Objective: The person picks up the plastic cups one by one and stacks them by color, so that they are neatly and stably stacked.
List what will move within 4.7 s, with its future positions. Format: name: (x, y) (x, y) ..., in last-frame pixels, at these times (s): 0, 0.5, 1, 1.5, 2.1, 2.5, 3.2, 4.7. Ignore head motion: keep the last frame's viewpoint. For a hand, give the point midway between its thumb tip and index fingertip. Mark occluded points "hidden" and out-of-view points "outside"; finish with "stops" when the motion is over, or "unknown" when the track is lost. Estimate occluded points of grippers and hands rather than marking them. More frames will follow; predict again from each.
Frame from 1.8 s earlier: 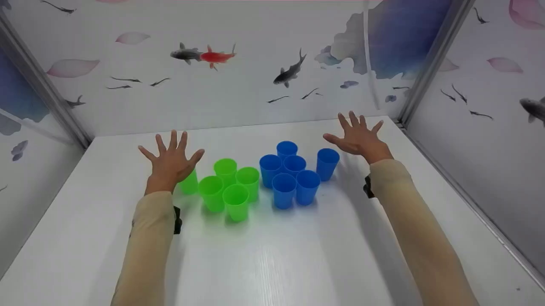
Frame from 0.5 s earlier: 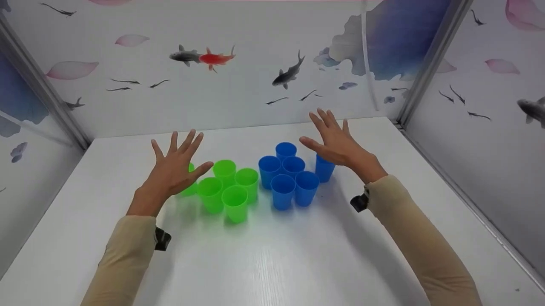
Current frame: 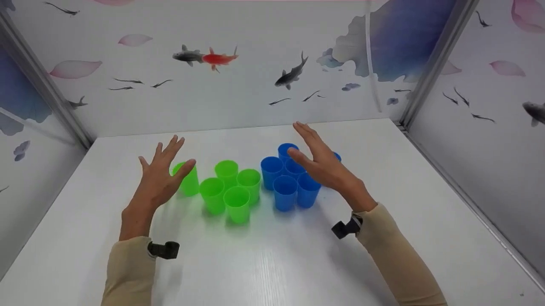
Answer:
green plastic cup: (238, 205) (238, 205) (238, 205) (238, 205) (238, 205) (238, 205) (238, 204) (210, 157)
left hand: (195, 153) (178, 161) (182, 165) (185, 168) (188, 168) stops
right hand: (295, 138) (271, 153) (254, 171) (248, 186) (244, 195) (243, 200) (243, 198) (211, 146)

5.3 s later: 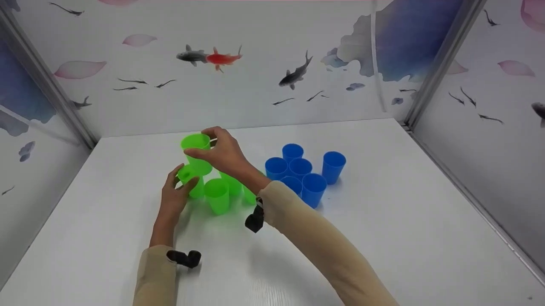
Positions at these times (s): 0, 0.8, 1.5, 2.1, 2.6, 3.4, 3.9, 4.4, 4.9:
green plastic cup: (198, 153) (190, 155) (186, 164) (190, 174) stops
right hand: (200, 143) (192, 146) (189, 158) (195, 159) (206, 151) (244, 162) (250, 168) (252, 171) (254, 173)

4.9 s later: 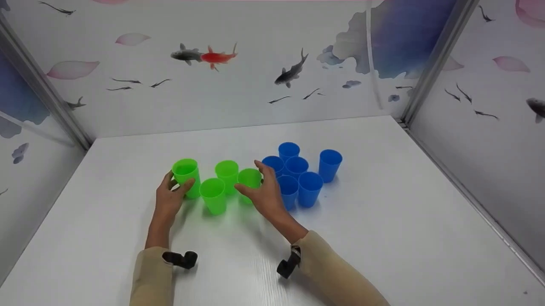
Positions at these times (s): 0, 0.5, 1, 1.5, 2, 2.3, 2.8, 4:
green plastic cup: (249, 184) (249, 184) (248, 184) (246, 183) (244, 178) (240, 170) (222, 159) (186, 150)
right hand: (250, 172) (251, 176) (252, 178) (251, 177) (248, 171) (244, 163) (224, 151) (190, 143)

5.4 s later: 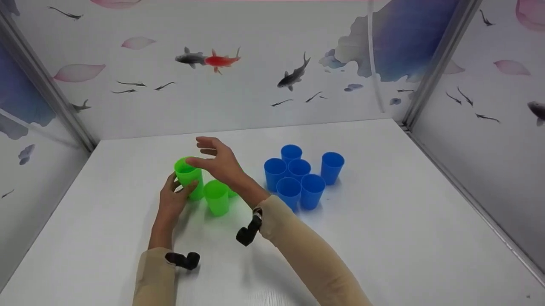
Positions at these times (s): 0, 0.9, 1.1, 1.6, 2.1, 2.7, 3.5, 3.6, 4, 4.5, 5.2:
green plastic cup: (232, 190) (232, 190) (232, 190) (232, 190) (232, 190) (232, 190) (237, 174) (236, 172) (236, 163) (223, 151) (193, 145)
right hand: (197, 151) (230, 155) (231, 156) (232, 161) (234, 166) (236, 170) (239, 166) (239, 165) (239, 156) (227, 144) (199, 138)

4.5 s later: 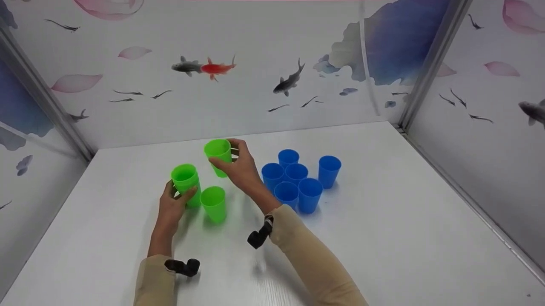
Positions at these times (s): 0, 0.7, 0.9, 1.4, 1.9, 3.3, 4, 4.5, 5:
green plastic cup: (220, 157) (190, 152) (186, 156) (178, 158) (183, 174) stops
green plastic cup: (214, 204) (214, 204) (214, 204) (214, 204) (214, 204) (214, 204) (214, 205) (212, 196) (205, 179)
right hand: (224, 150) (196, 145) (192, 148) (184, 152) (193, 157) (213, 190) (213, 198) (211, 189) (204, 174)

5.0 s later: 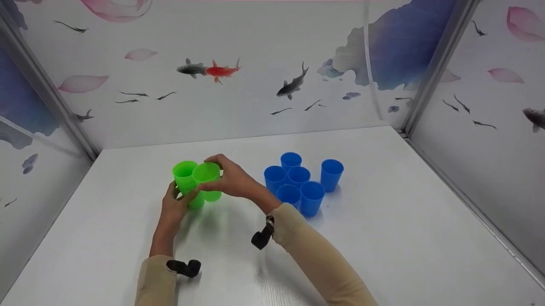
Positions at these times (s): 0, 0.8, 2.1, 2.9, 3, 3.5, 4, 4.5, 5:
green plastic cup: (208, 180) (189, 156) (185, 170) stops
right hand: (207, 175) (186, 150) (182, 156) (229, 144) (241, 143) (298, 151) (324, 152) (334, 157) (334, 166)

